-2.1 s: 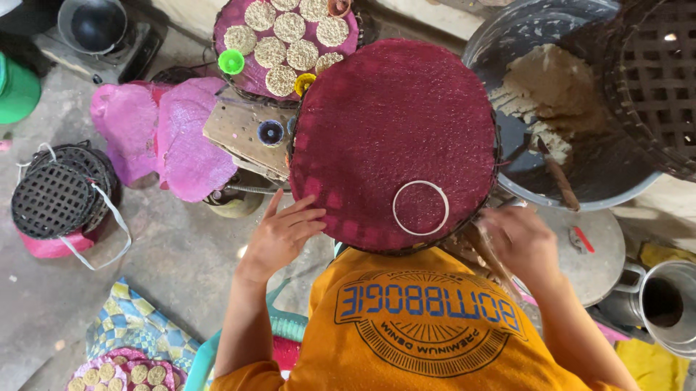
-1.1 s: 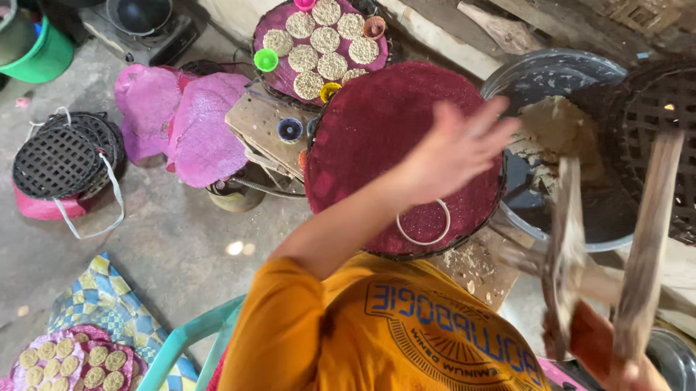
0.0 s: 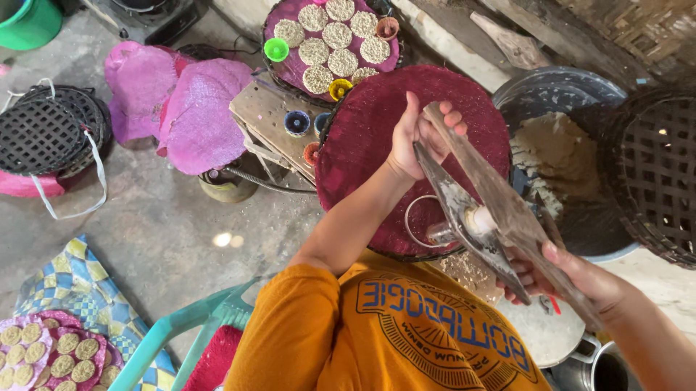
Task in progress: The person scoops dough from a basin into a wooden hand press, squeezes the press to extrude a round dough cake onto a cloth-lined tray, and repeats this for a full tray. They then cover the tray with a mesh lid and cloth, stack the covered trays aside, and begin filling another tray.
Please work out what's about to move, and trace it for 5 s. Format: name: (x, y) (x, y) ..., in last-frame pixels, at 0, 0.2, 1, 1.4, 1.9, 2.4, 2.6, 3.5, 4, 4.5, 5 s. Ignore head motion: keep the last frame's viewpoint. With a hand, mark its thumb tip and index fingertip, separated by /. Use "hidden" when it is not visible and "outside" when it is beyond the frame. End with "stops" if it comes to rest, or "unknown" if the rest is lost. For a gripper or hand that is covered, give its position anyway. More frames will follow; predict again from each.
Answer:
white plastic ring mold: (431, 222) (431, 222) (431, 222) (431, 222) (431, 222) (423, 228) (427, 227) (392, 204) (387, 206) (389, 200) (389, 200)
wooden hand press: (489, 212) (473, 208) (478, 210) (469, 202) (494, 165) (333, 174) (331, 176) (315, 186) (322, 190) (405, 175) (412, 184)
left hand: (404, 94)/(442, 111) (387, 91)/(423, 113) (401, 99)/(426, 126) (387, 94)/(416, 121) (471, 208)/(476, 166) (366, 187)/(358, 161) (364, 190)/(355, 164) (354, 191)/(343, 168) (352, 193)/(340, 172) (306, 67)/(363, 52) (328, 91)/(362, 91)
right hand: (550, 244)/(498, 257) (528, 243)/(487, 251) (521, 260)/(507, 279) (502, 252)/(495, 263) (518, 248)/(508, 205) (447, 226)/(455, 228) (452, 224)/(458, 225) (420, 196)/(426, 199) (413, 192)/(423, 190) (481, 189)/(445, 225) (480, 192)/(473, 229)

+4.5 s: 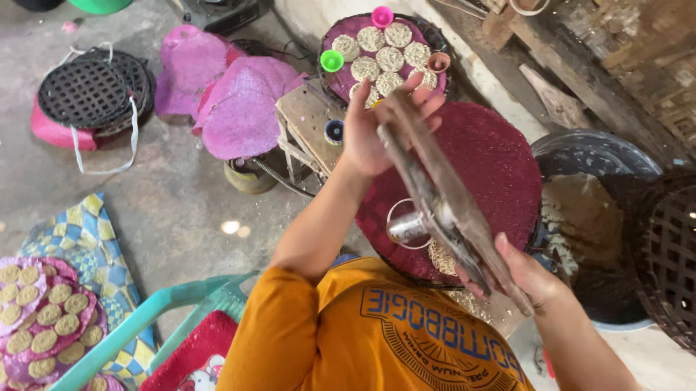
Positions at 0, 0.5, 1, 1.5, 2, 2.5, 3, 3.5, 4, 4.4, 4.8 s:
wooden hand press: (448, 201) (454, 211) (449, 189) (465, 212) (459, 202) (480, 201) (584, 286) (534, 227) (459, 198) (396, 206) (396, 218)
wooden spatula: (566, 286) (566, 286) (566, 286) (566, 286) (566, 286) (566, 286) (566, 286) (566, 286) (543, 259) (553, 215) (542, 216)
left hand: (362, 83)/(417, 80) (373, 108)/(406, 115) (368, 79)/(403, 91) (405, 113)/(446, 134) (405, 208)/(399, 212) (470, 216)/(464, 200) (504, 275)/(515, 256) (546, 251)/(569, 222) (467, 213)/(472, 192) (402, 213)/(402, 203) (411, 238)/(404, 220)
right hand: (503, 232)/(459, 260) (499, 235)/(485, 270) (486, 221)/(480, 240) (503, 245)/(486, 266) (494, 248)/(473, 263) (497, 243)/(491, 258) (611, 297)/(640, 288) outside (523, 259)/(529, 247) (538, 225)/(533, 226) (524, 210)/(526, 219)

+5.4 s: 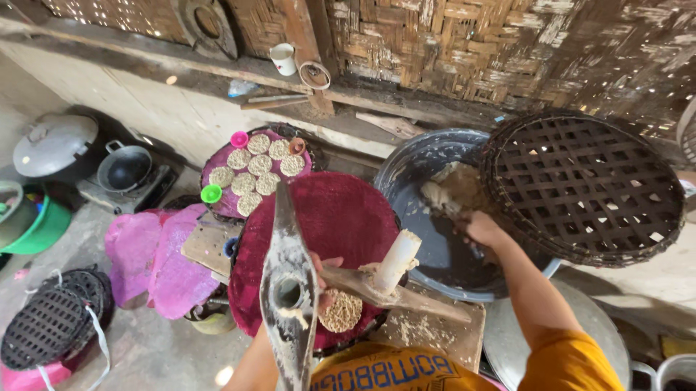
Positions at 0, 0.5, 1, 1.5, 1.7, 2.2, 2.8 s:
wooden hand press: (304, 291) (417, 248) (441, 258) (429, 236) (435, 242) (427, 239) (418, 247)
wooden spatula: (459, 219) (556, 203) (483, 232) (474, 207) (471, 234) (484, 235) (486, 213)
lump of pale dough: (440, 198) (493, 192) (451, 240) (422, 225) (429, 236) (418, 212) (416, 214)
left hand: (332, 293)/(324, 278) (422, 254)/(417, 227) (439, 262)/(437, 239) (422, 224)/(412, 208) (433, 228)/(433, 214) (426, 215)/(417, 199) (424, 226)/(424, 208)
right hand: (448, 219)/(445, 224) (596, 218)/(582, 198) (545, 226)/(506, 203) (551, 210)/(567, 201) (513, 231)/(528, 220) (543, 225)/(568, 212) (545, 213)/(568, 207)

